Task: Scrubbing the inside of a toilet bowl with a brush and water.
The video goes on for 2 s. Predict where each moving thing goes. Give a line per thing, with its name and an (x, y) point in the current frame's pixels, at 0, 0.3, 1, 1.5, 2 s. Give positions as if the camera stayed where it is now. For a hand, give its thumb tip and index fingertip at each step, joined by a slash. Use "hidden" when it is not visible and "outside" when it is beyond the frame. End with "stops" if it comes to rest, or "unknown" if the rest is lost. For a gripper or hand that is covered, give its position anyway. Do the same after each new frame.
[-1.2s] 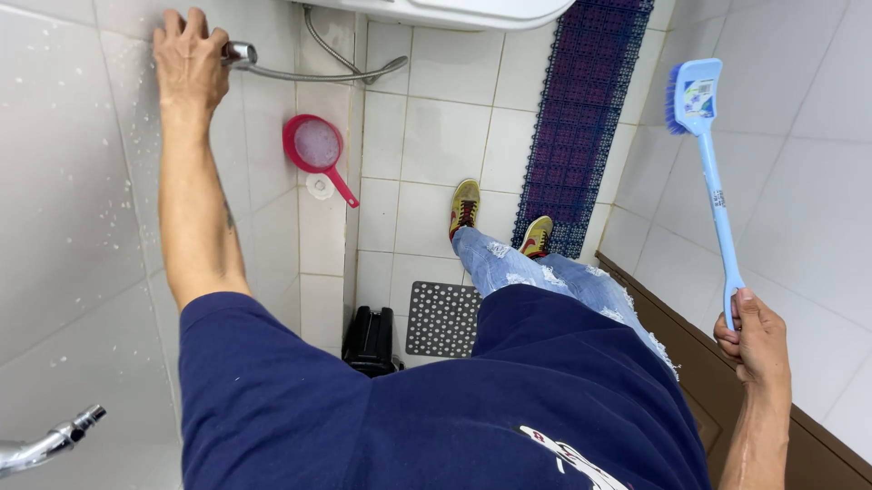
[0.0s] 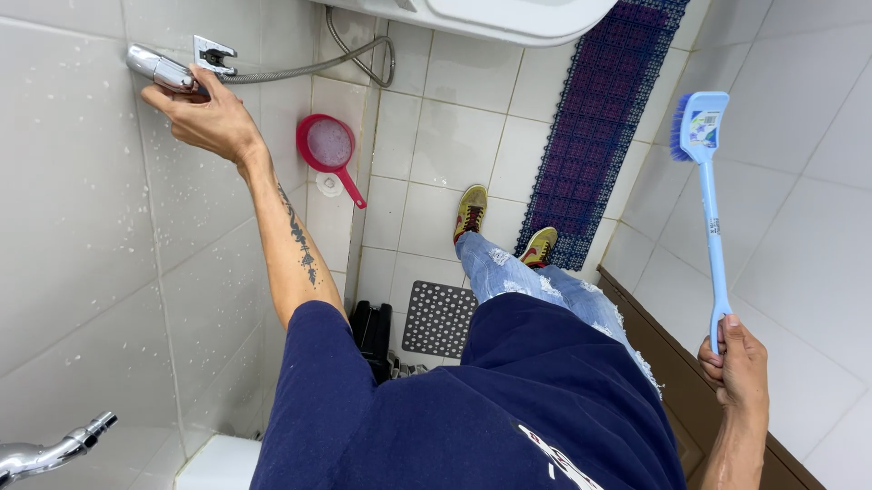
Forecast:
light blue toilet brush: (710, 204) (694, 192) (664, 220) (666, 255) (680, 264)
chrome bidet sprayer: (170, 72) (183, 76) (169, 46) (146, 35) (155, 38)
left hand: (190, 68)/(176, 83) (202, 72)/(188, 82) (184, 40)/(142, 51) (123, 37)/(137, 52) (180, 61)/(143, 55)
right hand: (735, 311)/(719, 338) (725, 300)/(713, 328) (688, 310)/(673, 330) (683, 317)/(670, 324) (696, 320)/(671, 319)

